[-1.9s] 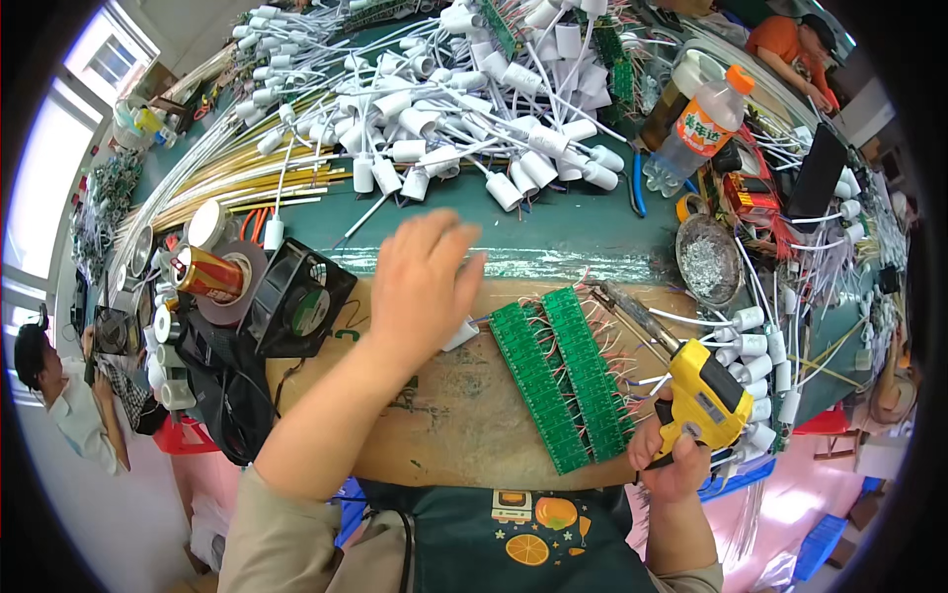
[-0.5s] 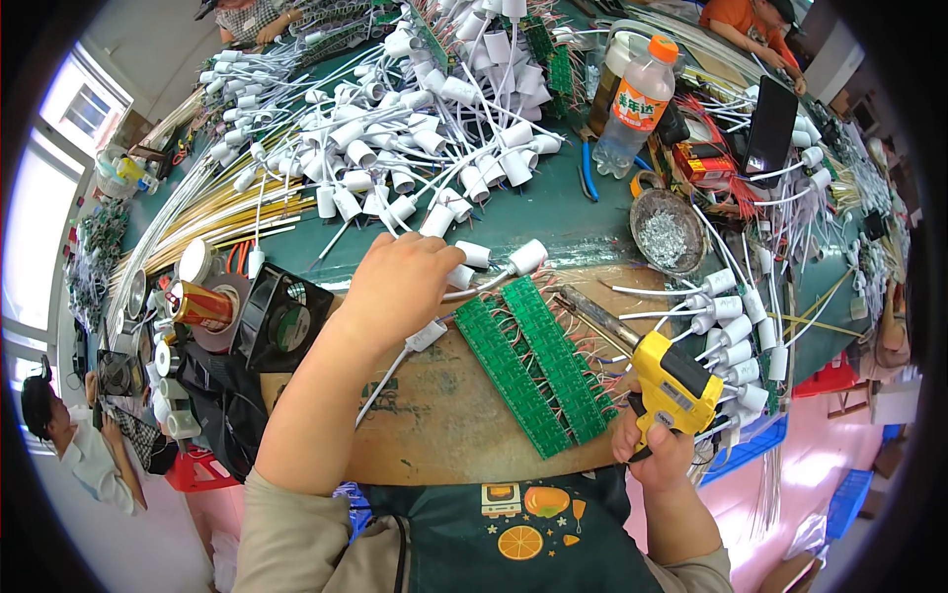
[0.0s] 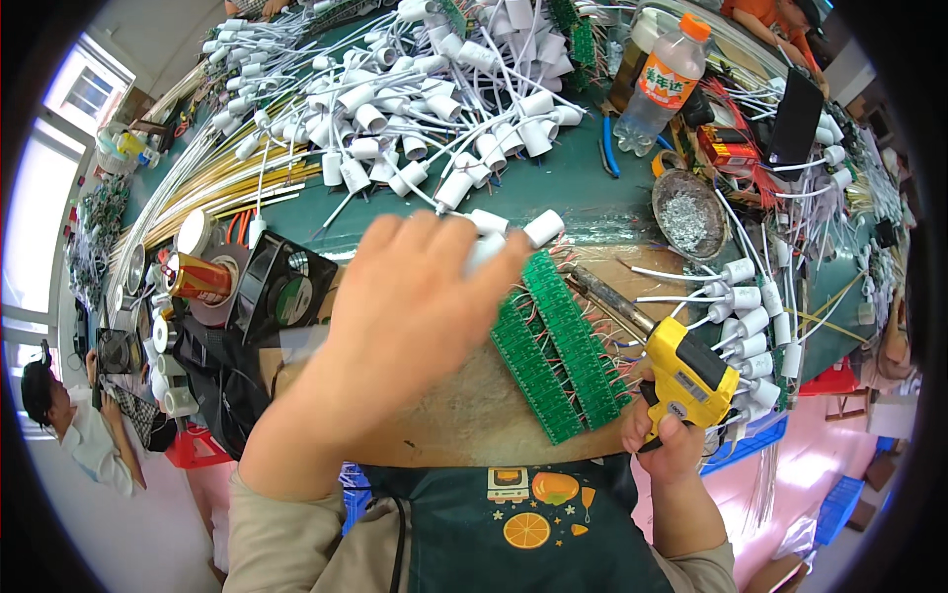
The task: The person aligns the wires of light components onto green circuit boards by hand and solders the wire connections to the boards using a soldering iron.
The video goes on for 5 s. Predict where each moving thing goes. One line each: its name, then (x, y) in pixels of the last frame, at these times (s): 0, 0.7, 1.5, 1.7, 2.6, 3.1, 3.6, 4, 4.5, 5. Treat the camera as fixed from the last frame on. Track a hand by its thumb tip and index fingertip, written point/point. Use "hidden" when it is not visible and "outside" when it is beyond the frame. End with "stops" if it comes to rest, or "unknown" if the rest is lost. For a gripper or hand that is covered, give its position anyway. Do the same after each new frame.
yellow soldering gun: (681, 371) (627, 374) (615, 374) (616, 375) (625, 372) (626, 374) (617, 375) (613, 374) (647, 370) (649, 373)
white lamp socket with cable: (484, 252) (442, 320) stops
left hand: (466, 290)/(502, 246) (455, 346)/(467, 316) (458, 342)/(468, 313) (457, 345)/(470, 313) (456, 342)/(469, 312) stops
right hand: (666, 421)/(643, 369) (612, 434)/(593, 375) (593, 433)/(588, 390) (593, 432)/(589, 392) (609, 430)/(594, 377) (609, 432)/(594, 379) (597, 431)/(590, 392) (594, 431)/(587, 384) (637, 429)/(614, 370) (637, 434)/(612, 376)

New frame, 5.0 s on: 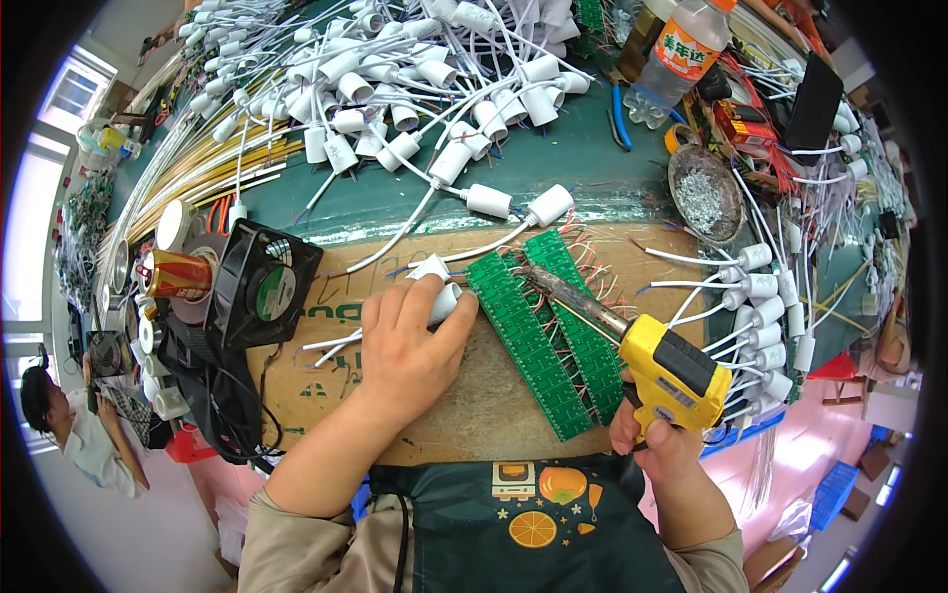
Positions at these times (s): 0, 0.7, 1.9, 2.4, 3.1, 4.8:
yellow soldering gun: (667, 368) (690, 367) (646, 389) (651, 383) (644, 387) (665, 382)
white lamp socket with cable: (489, 200) hidden (452, 325) (455, 327) (459, 330) hidden
left hand: (456, 322)/(468, 298) (486, 214)/(512, 188) (469, 336)/(479, 315) (476, 324)/(474, 312) (478, 315)/(467, 314) unknown
right hand: (655, 436)/(625, 367) (672, 430)/(648, 366) (625, 453)/(608, 386) (636, 449)/(615, 384) (621, 450)/(608, 390) (648, 444)/(626, 381)

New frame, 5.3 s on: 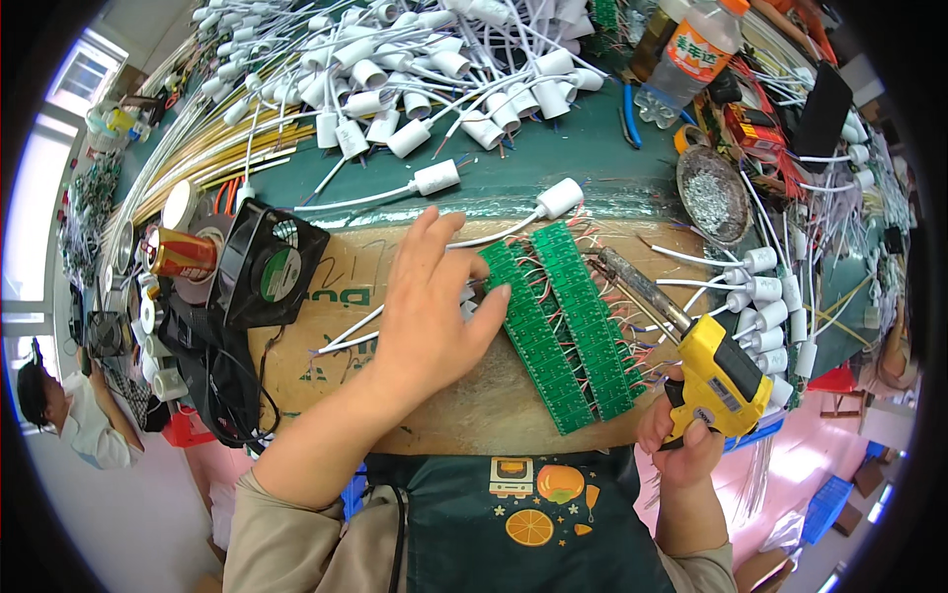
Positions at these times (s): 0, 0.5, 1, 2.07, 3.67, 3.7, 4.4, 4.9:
yellow soldering gun: (717, 371) (736, 372) (708, 378) (647, 403) (657, 399) (657, 399) (644, 395) (651, 399)
white lamp socket with cable: (560, 197) (567, 182) (489, 360) (480, 338) stops
left hand: (492, 289)/(478, 276) (563, 190)/(557, 157) (490, 379)/(504, 361) (489, 330)/(484, 325) (492, 326)/(489, 321) stops
right hand: (695, 427)/(668, 363) (713, 425)/(688, 364) (685, 436)/(657, 368) (625, 463)/(608, 408) (640, 460)/(616, 397) (640, 460)/(615, 397) (626, 453)/(606, 405) (634, 461)/(613, 397)

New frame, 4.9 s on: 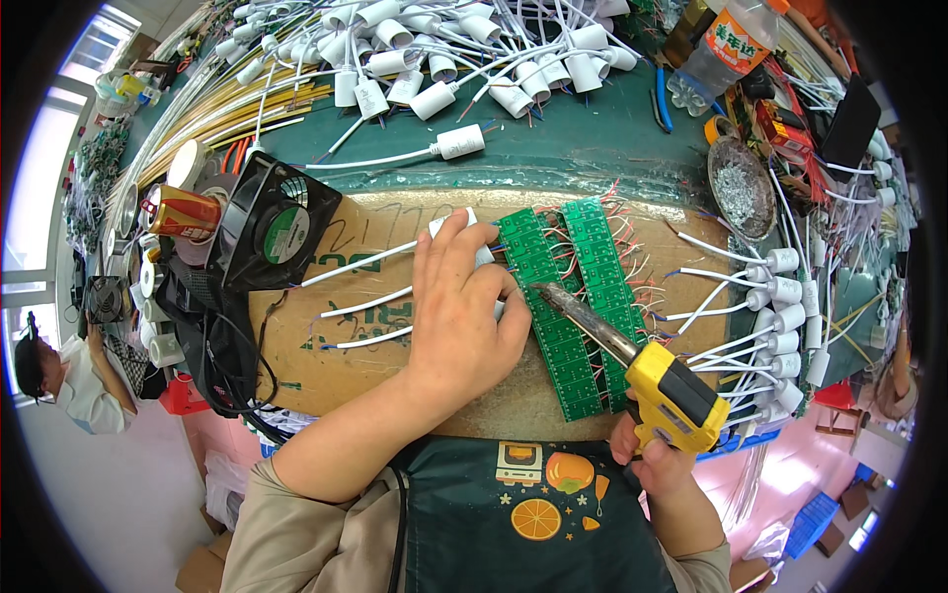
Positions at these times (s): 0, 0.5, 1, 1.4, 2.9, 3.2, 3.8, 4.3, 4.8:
yellow soldering gun: (668, 391) (686, 411) (679, 408) (679, 405) (680, 404) (678, 405) (678, 406) (659, 415) (654, 415)
white lamp socket with cable: (499, 310) (498, 309) (497, 309) (491, 316) (508, 331) (505, 328) (501, 324) stops
left hand: (509, 295)/(504, 291) (510, 295)/(504, 290) (507, 296)/(502, 286) (467, 354)/(469, 326) (501, 366)/(547, 332) (491, 351)/(520, 314) (504, 356)/(529, 314) (496, 343)/(522, 312) (497, 342)/(523, 311)
right hand: (648, 455)/(628, 386) (655, 465)/(640, 414) (647, 463)/(641, 397) (649, 459)/(641, 385) (650, 459)/(642, 385) (648, 458)/(639, 386) (646, 459)/(638, 386) (625, 457)/(620, 449) (611, 466)/(613, 417)

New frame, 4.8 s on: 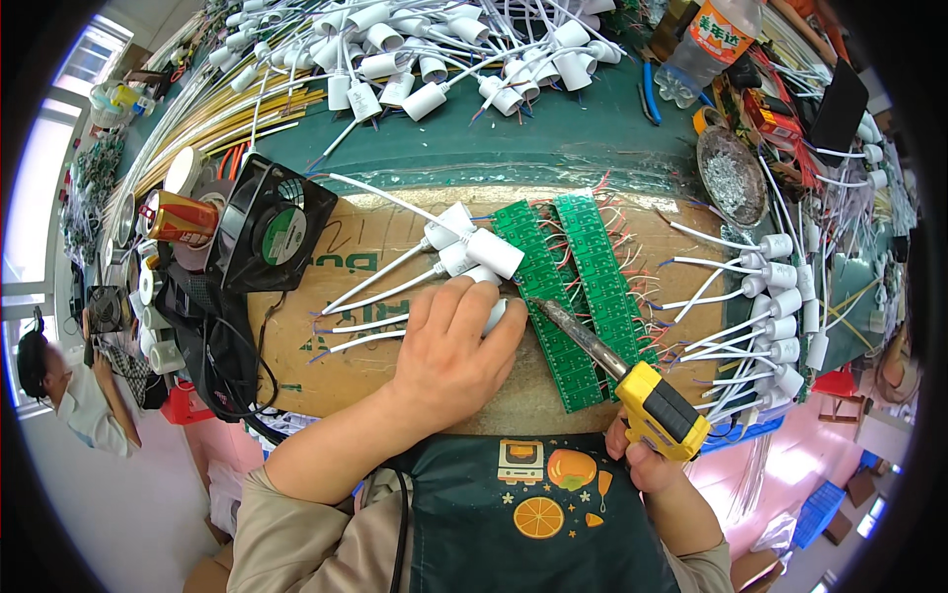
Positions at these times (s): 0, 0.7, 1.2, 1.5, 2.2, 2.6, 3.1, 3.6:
yellow soldering gun: (655, 405) (664, 404) (665, 405) (660, 405) (654, 401) (657, 401) (792, 371) (794, 323)
right hand: (614, 458)/(614, 409) (631, 455)/(622, 420) (636, 453)/(624, 424) (631, 450)/(624, 442) (620, 451)/(615, 416) (627, 449)/(618, 420) (756, 403)/(759, 336) (758, 356)/(758, 305)

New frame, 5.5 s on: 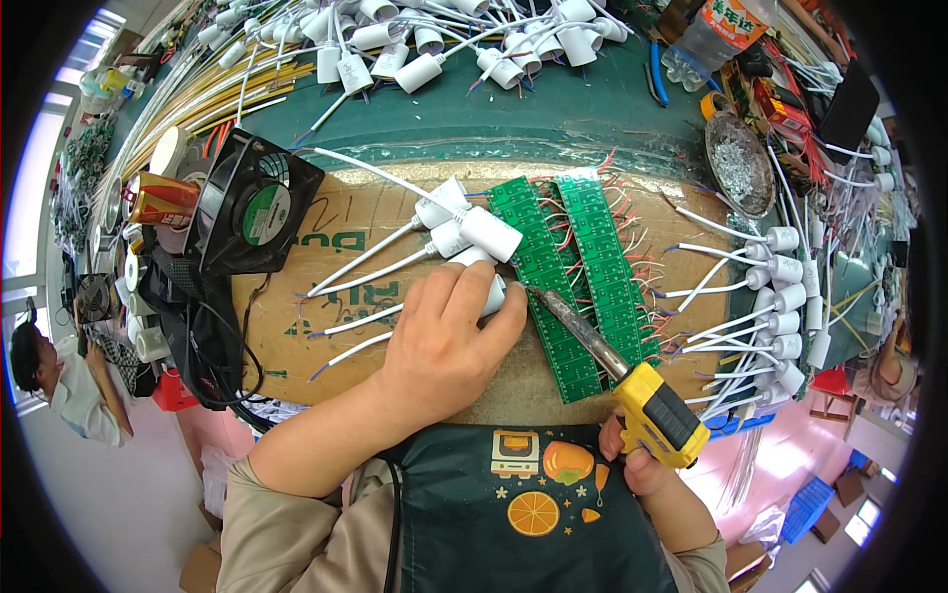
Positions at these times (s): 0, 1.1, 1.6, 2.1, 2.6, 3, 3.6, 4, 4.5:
yellow soldering gun: (652, 409) (689, 391) (684, 384) (677, 384) (675, 380) (675, 381) (679, 387) (677, 394) (652, 423)
white lamp socket with cable: hidden hidden hidden (492, 73) (519, 143) (506, 215) (484, 333) hidden hidden
white lamp socket with cable: hidden hidden hidden (553, 73) (556, 93) stops
left hand: (499, 324)/(513, 289) (490, 317)/(515, 285) (527, 94)/(506, 45) (456, 109)/(437, 114) (483, 131)/(514, 99) (525, 110)/(572, 83) (499, 348)/(511, 336) (505, 323)/(510, 316) (507, 317)/(509, 310)
right hand: (625, 460)/(609, 431) (666, 446)/(644, 366) (657, 438)/(641, 362) (651, 440)/(635, 376) (651, 435)/(635, 373) (648, 435)/(631, 380) (652, 447)/(636, 364) (652, 452)/(633, 389) (622, 466)/(615, 449)

